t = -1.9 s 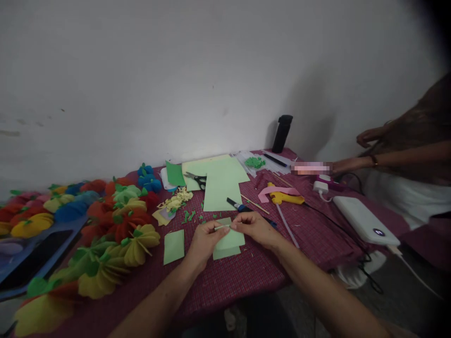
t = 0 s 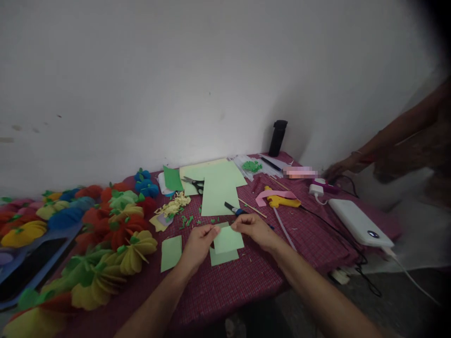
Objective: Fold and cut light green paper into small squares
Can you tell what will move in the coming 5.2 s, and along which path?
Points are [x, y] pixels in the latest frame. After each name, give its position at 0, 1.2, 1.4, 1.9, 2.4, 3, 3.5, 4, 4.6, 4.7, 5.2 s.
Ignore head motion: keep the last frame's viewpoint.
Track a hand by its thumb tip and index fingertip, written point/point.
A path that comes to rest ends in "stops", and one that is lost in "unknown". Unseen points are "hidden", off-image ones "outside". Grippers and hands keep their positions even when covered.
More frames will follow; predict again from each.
folded light green paper piece: [228, 239] [226, 232] [226, 233] [225, 233] [225, 235] [226, 247] [227, 251] [213, 264] [226, 285] [225, 287] [215, 313]
left hand: [219, 228]/[220, 239] [219, 226]/[218, 239] [218, 227]/[218, 239] [218, 227]/[217, 240] [220, 228]/[219, 229] [227, 234]/[227, 239] [226, 236]/[227, 245] [210, 250]/[212, 259] [194, 272]/[198, 279] [189, 270]/[196, 268] [208, 286]/[209, 298]
right hand: [232, 226]/[235, 232] [234, 227]/[239, 237] [234, 227]/[238, 237] [232, 231]/[238, 239] [232, 234]/[236, 240] [230, 234]/[233, 239] [230, 235]/[233, 240] [233, 239]/[233, 241] [229, 268]/[232, 272] [228, 269]/[231, 273] [221, 288]/[222, 295]

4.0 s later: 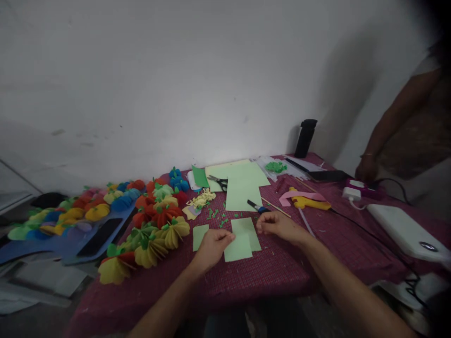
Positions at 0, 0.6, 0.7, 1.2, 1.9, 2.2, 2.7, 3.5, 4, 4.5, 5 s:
folded light green paper piece: [238, 247] [250, 259] [249, 260] [240, 277] [227, 284] [228, 271] [210, 255] [202, 231] [198, 234] stops
light green paper rectangle: [247, 231] [247, 231] [247, 231] [247, 231] [247, 231] [247, 231] [247, 231] [247, 231] [247, 231] [245, 234] [238, 219]
left hand: [236, 236]/[237, 245] [222, 250]/[226, 258] [219, 247]/[224, 249] [235, 263]/[235, 273] [221, 269]/[219, 285] [206, 257]/[211, 261] [209, 259]/[198, 234] [191, 258]/[189, 246] [222, 257]/[231, 247] [238, 261]/[250, 254] [234, 220]/[236, 220]
right hand: [256, 229]/[256, 232] [253, 252]/[256, 256] [252, 252]/[255, 256] [246, 266]/[246, 273] [235, 273]/[237, 275] [236, 261]/[240, 265] [218, 250]/[217, 248] [206, 228]/[206, 233] [244, 221]/[240, 217] [246, 229]/[244, 224] [241, 211]/[241, 213]

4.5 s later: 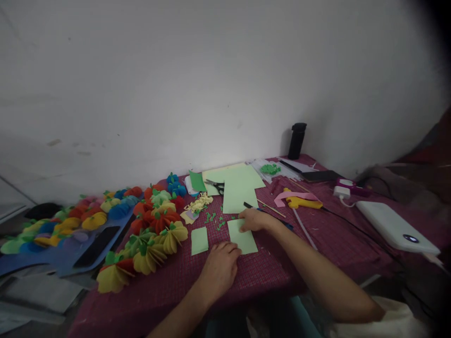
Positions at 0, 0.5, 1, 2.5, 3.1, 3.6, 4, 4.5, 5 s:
light green paper rectangle: [242, 236] [233, 217] [228, 209] [225, 209] [224, 213] [224, 221] [224, 219] [226, 221] [228, 219]
left hand: [236, 262]/[247, 255] [231, 222]/[234, 223] [223, 214]/[227, 207] [226, 214]/[221, 205] [227, 216]/[225, 210] [230, 220]/[230, 224] stops
right hand: [243, 231]/[241, 226] [237, 212]/[238, 215] [240, 210]/[235, 212] [235, 217]/[245, 222] [235, 220]/[245, 225] [235, 227]/[244, 232] [234, 225]/[241, 229] [238, 217]/[238, 221] [235, 216]/[237, 220]

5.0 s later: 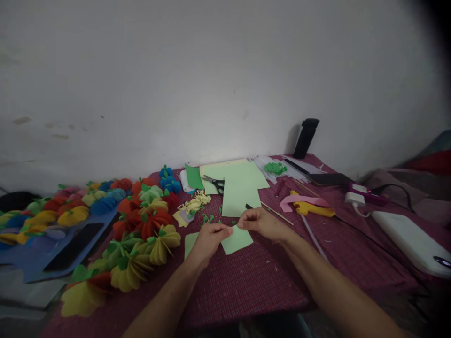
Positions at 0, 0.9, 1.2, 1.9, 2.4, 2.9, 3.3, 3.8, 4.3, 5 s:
light green paper rectangle: [237, 239] [231, 220] [229, 228] [237, 249] [238, 297] [225, 322] [231, 336] [242, 318] [239, 334] outside
left hand: [233, 229]/[235, 235] [230, 227]/[231, 232] [226, 223]/[230, 223] [233, 235]/[235, 244] [225, 277]/[228, 289] [214, 303]/[215, 327] [223, 307]/[220, 329] [212, 297]/[217, 303] [226, 310]/[222, 335] [222, 318]/[222, 337]
right hand: [239, 226]/[241, 229] [240, 223]/[247, 230] [237, 229]/[243, 235] [237, 235]/[238, 239] [238, 278]/[236, 279] [249, 286]/[248, 294] [234, 311]/[233, 313] [246, 304]/[245, 303] [244, 310]/[243, 314] [236, 322]/[235, 322]

